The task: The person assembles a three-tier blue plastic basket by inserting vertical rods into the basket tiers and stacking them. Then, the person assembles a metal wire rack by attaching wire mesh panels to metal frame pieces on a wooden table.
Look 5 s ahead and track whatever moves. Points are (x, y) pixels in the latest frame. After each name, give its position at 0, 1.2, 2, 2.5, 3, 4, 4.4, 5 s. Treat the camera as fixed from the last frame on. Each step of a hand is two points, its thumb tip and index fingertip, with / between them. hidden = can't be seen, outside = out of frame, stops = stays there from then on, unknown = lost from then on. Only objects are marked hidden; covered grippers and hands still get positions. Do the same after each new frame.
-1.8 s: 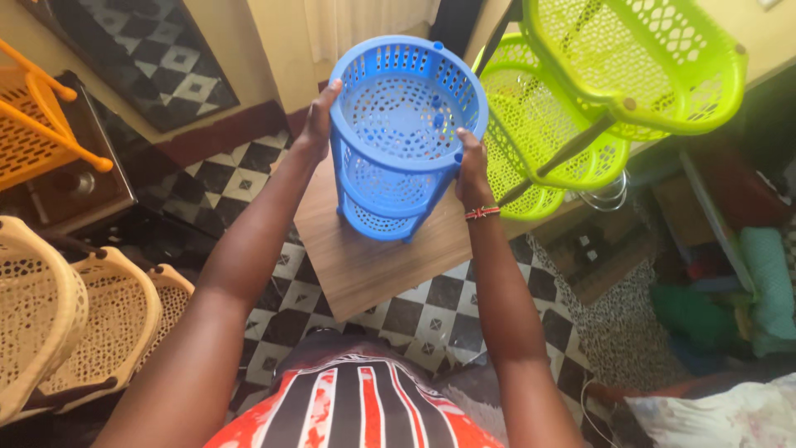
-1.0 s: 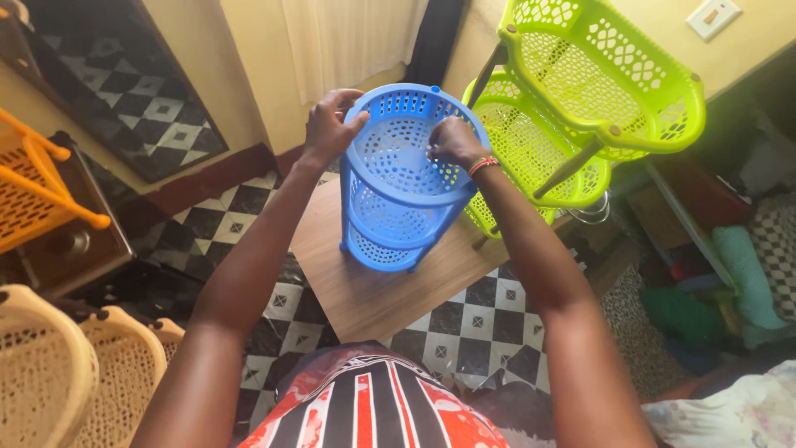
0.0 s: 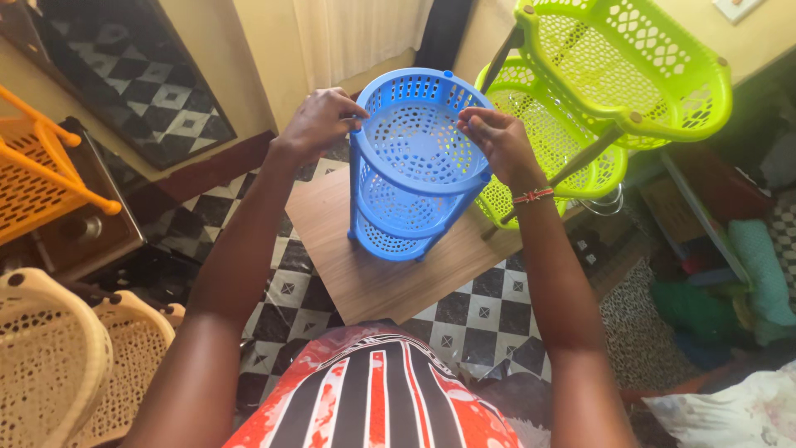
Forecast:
small blue plastic cap: (461, 122) (483, 171) stops
left hand: (359, 124)/(365, 115) (361, 128)/(360, 120) (307, 171)/(308, 159) (228, 168)/(230, 159) (235, 134)/(238, 126) (337, 52)/(346, 54) (358, 22)/(367, 28) (428, 44)/(434, 49)
right hand: (474, 115)/(465, 113) (485, 177)/(484, 170) (417, 225)/(408, 217) (333, 179)/(329, 164) (305, 157)/(311, 141) (383, 105)/(388, 105) (394, 94)/(402, 98) (444, 106)/(451, 114)

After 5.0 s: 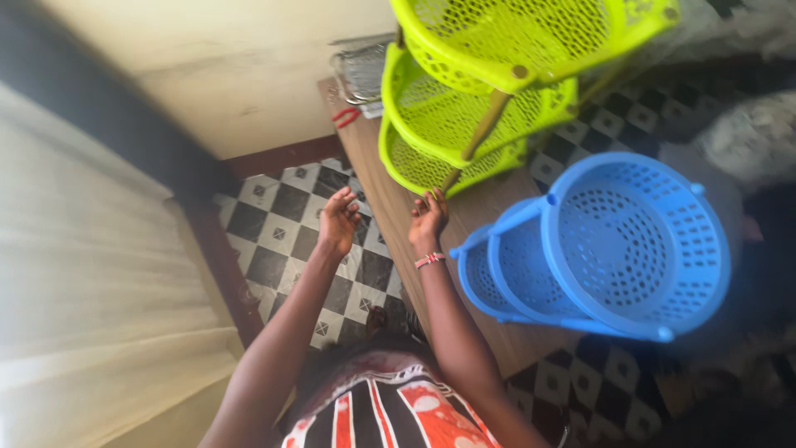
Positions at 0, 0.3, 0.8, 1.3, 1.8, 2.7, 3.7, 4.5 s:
blue three-tier plastic basket: (595, 249) (595, 249) (595, 249) (579, 236) (632, 304) outside outside outside
left hand: (345, 198)/(345, 190) (405, 197)/(409, 194) (477, 221)/(487, 218) (488, 267)/(492, 255) (516, 306)/(532, 290) outside outside outside
right hand: (430, 195)/(436, 188) (445, 216)/(450, 211) (501, 314)/(504, 313) (526, 299)/(536, 306) (533, 353)/(542, 359) outside outside outside

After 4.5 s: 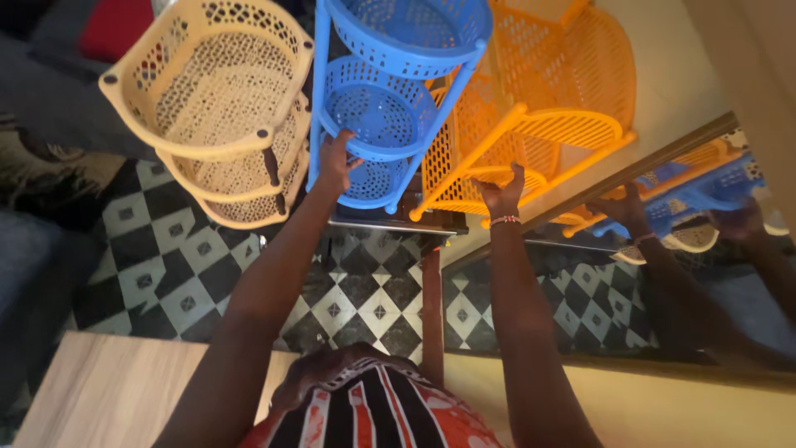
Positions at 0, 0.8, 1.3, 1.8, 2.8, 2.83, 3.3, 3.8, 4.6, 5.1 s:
blue three-tier plastic basket: (383, 90) (367, 84) (358, 89) (359, 79) (365, 86) stops
orange plastic corner rack: (529, 112) (511, 110) (509, 115) (512, 115) (444, 202) stops
left hand: (351, 133)/(346, 128) (348, 127)/(338, 120) (337, 126)/(318, 128) (336, 116)/(324, 114) (268, 229)/(268, 221) (261, 236)/(261, 227) (174, 429)/(170, 413) outside outside outside
right hand: (515, 160)/(501, 160) (508, 160)/(497, 168) (510, 163)/(502, 174) (507, 167)/(498, 175) (336, 213)/(333, 209) (330, 216)/(327, 211) (237, 323)/(232, 317) outside outside outside

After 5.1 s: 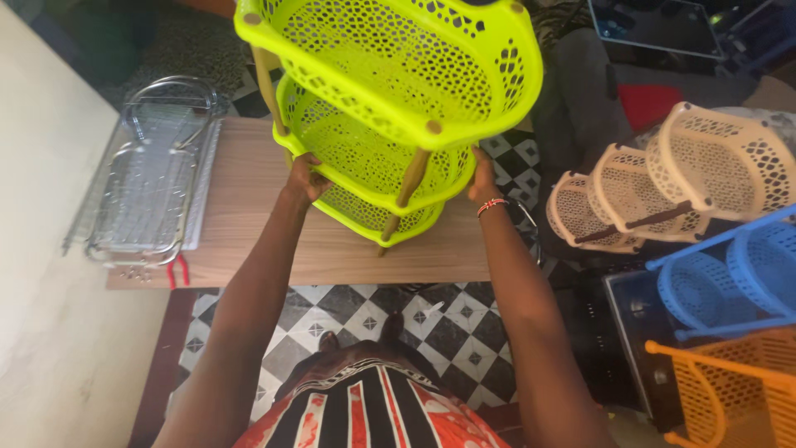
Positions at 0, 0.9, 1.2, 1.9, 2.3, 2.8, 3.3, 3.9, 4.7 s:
green three-tier plastic rack: (386, 112) (464, 106) (464, 104) (484, 105) (480, 110) (477, 108) (468, 131) (489, 140) (487, 145)
left hand: (320, 157)/(329, 150) (431, 143)/(429, 141) (435, 145)/(426, 139) (455, 161)/(439, 150) (445, 182)/(434, 173) (404, 137)/(399, 136) (384, 148)/(375, 139) (434, 177)/(417, 154) (366, 208)/(360, 194)
right hand: (473, 145)/(460, 142) (543, 128)/(530, 124) (539, 132)/(529, 128) (543, 147)/(541, 143) (547, 153)/(542, 148) (460, 163)/(481, 163) (518, 165)/(526, 153) (552, 151)/(541, 148) (469, 214)/(461, 214)

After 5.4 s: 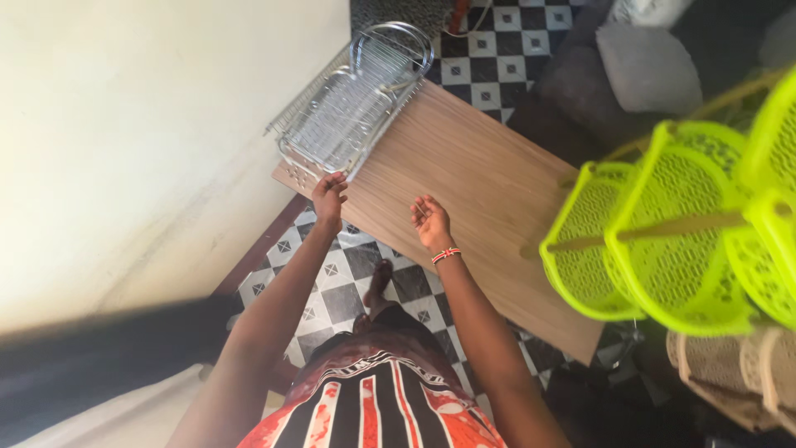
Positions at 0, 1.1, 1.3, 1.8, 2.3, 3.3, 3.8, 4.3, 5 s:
small wire holder with hooks: hidden (322, 128) (347, 109) (449, 219) (512, 298) (526, 296) stops
small wire cutlery basket: hidden hidden hidden hidden hidden hidden (382, 62) (387, 55) (460, 145)
left hand: (341, 184)/(340, 175) (307, 104)/(303, 103) (326, 91)/(316, 72) (435, 201)/(435, 187) (468, 261)/(473, 254) (401, 217)/(408, 207) (370, 80)/(372, 81) (380, 57)/(381, 56) (431, 153)/(434, 145)
right hand: (426, 196)/(425, 194) (334, 138)/(341, 131) (356, 139)/(359, 136) (437, 241)/(447, 239) (503, 311)/(508, 310) (420, 217)/(423, 214) (383, 128)/(385, 125) (385, 133)/(387, 129) (446, 173)/(457, 179)

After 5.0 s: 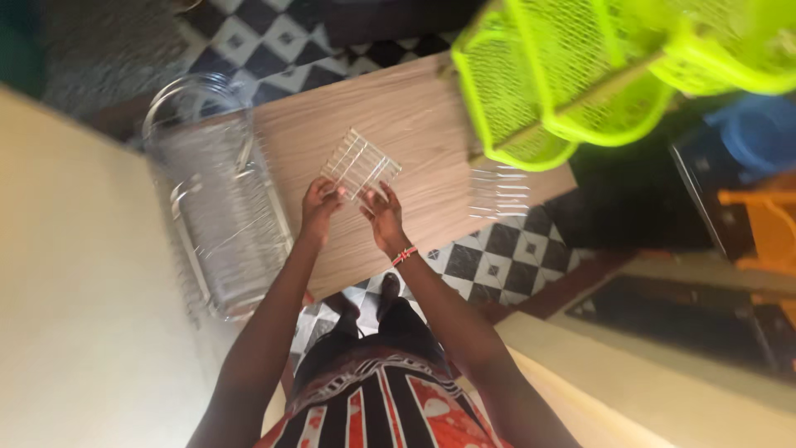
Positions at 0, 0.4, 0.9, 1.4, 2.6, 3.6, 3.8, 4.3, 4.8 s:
small wire cutlery basket: (362, 165) (508, 203) (556, 187) (550, 182) stops
chrome rack side frame: (218, 193) (218, 193) (218, 193) (218, 193) (218, 193) (230, 196) (274, 171) (397, 156) (398, 144)
left hand: (342, 191)/(334, 179) (460, 218)/(453, 201) (488, 213)/(477, 205) (486, 216)/(476, 207) (219, 313)/(188, 310) (215, 309)/(225, 310) (266, 291)/(261, 287) (372, 234)/(370, 221) (383, 216)/(379, 206)
right hand: (372, 192)/(380, 182) (512, 224)/(507, 216) (559, 197)/(554, 196) (547, 191)/(541, 191) (309, 275)/(308, 257) (315, 256)/(316, 268) (355, 242)/(350, 245) (451, 215)/(443, 218) (452, 189)/(452, 191)

